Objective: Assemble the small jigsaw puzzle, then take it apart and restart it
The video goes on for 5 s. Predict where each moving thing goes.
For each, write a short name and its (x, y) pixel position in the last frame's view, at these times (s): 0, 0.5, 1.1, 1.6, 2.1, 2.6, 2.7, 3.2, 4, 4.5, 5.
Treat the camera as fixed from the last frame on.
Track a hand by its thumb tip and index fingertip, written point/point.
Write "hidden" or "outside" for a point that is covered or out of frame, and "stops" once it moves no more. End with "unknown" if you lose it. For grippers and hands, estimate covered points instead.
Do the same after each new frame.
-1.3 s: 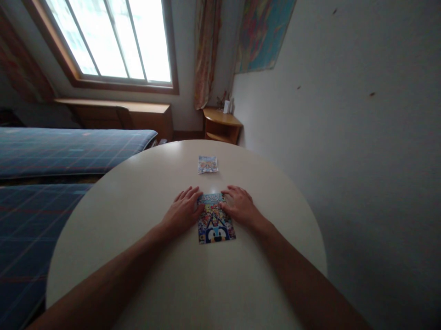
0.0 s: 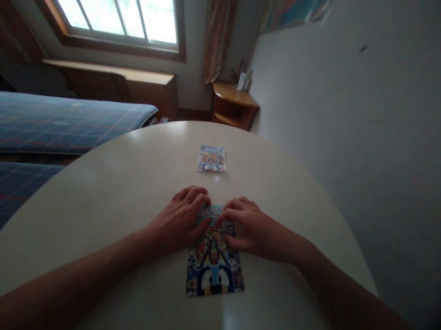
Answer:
left hand: (207, 219)/(209, 207) (202, 209)/(202, 208) (202, 204)/(200, 203) (203, 205)/(198, 202) (201, 206)/(200, 208) (200, 207)/(201, 212) (200, 206)/(201, 213) (201, 206)/(202, 211) (202, 208)/(204, 211) (204, 208)/(205, 211) (201, 211)/(206, 206)
right hand: (226, 239)/(217, 228) (228, 219)/(224, 207) (228, 216)/(224, 205) (227, 216)/(222, 205) (225, 216)/(221, 206) (224, 216)/(219, 206) (224, 216)/(219, 206) (215, 233)/(217, 206) stops

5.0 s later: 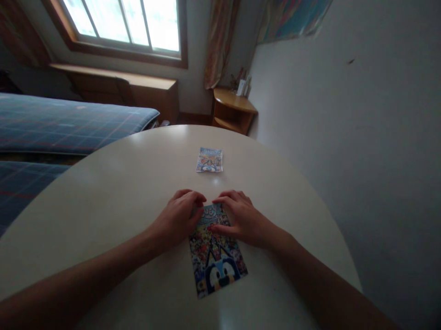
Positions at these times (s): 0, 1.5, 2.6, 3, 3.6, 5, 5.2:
left hand: (200, 208)/(205, 204) (207, 213)/(211, 207) (213, 220)/(215, 215) (195, 209)/(203, 206) (203, 270)/(222, 240) (206, 273)/(219, 243) (206, 273)/(220, 243)
right hand: (212, 230)/(212, 204) (223, 213)/(224, 212) (222, 222)/(225, 219) (223, 221)/(226, 219) (224, 227)/(227, 217) (220, 237)/(220, 234) (219, 237)/(220, 234)

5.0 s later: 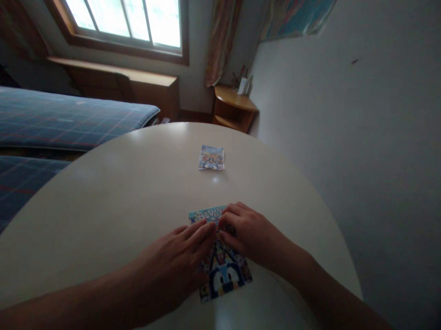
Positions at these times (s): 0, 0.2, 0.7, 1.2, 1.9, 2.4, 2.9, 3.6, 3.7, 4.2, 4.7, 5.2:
left hand: (208, 268)/(221, 239) (208, 268)/(222, 239) (209, 270)/(219, 243) (202, 273)/(218, 241) (203, 273)/(218, 246) (203, 274)/(220, 243) (201, 274)/(217, 243) (202, 275)/(218, 242) (203, 276)/(217, 242) (204, 276)/(218, 242) (204, 278)/(217, 248) (203, 281)/(218, 246)
right hand: (222, 233)/(222, 230) (221, 234)/(222, 231) (220, 228)/(221, 228) (221, 230)/(222, 230) (223, 230)/(223, 229) (223, 230)/(222, 229) (223, 231)/(224, 230) (233, 220)/(229, 216) (239, 214)/(231, 205) (233, 213)/(228, 196) (228, 224)/(226, 198) (225, 228)/(225, 192)

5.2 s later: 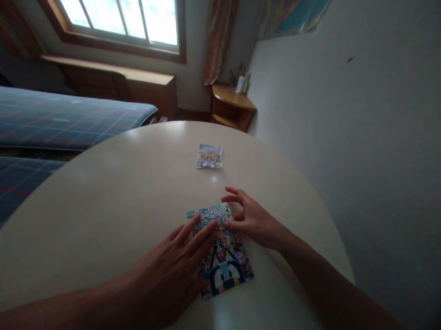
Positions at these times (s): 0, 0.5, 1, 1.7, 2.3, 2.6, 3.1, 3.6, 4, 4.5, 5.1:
small jigsaw piece: hidden hidden hidden hidden hidden (227, 220) (226, 216) (235, 216) (229, 217) (218, 215) (228, 217)
left hand: (201, 276)/(216, 243) (200, 276)/(218, 238) (201, 276)/(218, 246) (199, 273)/(219, 241) (199, 273)/(218, 240) (199, 273)/(219, 237) (196, 272)/(219, 238) (196, 273)/(218, 238) (204, 264)/(220, 236) (212, 219)/(211, 220) (212, 226)/(213, 228)
right hand: (223, 225)/(223, 189) (223, 226)/(220, 196) (231, 217)/(223, 216) (226, 231)/(219, 226) (226, 225)/(225, 226) (227, 222)/(225, 225) (225, 215)/(222, 216) (232, 212)/(228, 214) (227, 216)/(226, 215) (217, 219)/(217, 212) (226, 220)/(225, 219)

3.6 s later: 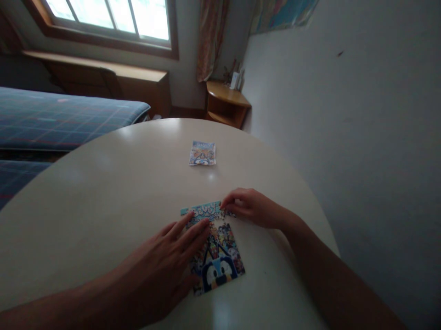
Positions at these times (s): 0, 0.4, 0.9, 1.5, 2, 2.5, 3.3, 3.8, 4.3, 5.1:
small jigsaw piece: (228, 212) (222, 214) (211, 212) (221, 214) (223, 218) (222, 216) (219, 215) (234, 205) stops
left hand: (190, 270)/(212, 235) (197, 261)/(214, 233) (204, 216)/(204, 217) (204, 223)/(206, 225) (216, 266)/(220, 274) (217, 256)/(219, 261) (205, 218)/(209, 216) (207, 240)/(208, 204) (204, 237)/(208, 201) (205, 237)/(209, 203)
right hand: (225, 209)/(222, 210) (220, 213)/(219, 212) (209, 216)/(209, 209) (219, 216)/(218, 216) (221, 218)/(222, 217) (221, 218)/(221, 215) (221, 225)/(219, 216) (236, 212)/(232, 205) stops

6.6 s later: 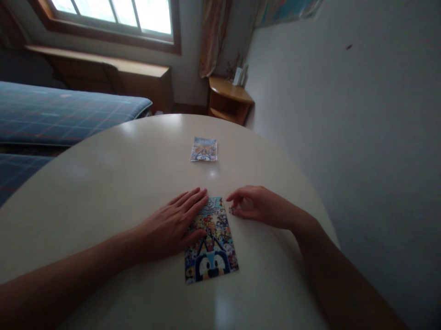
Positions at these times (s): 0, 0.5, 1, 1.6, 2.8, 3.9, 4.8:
left hand: (205, 232)/(210, 199) (205, 232)/(210, 199) (204, 232)/(211, 199) (215, 268)/(225, 258) (215, 275)/(223, 263) (213, 278)/(225, 262) (215, 283)/(226, 263)

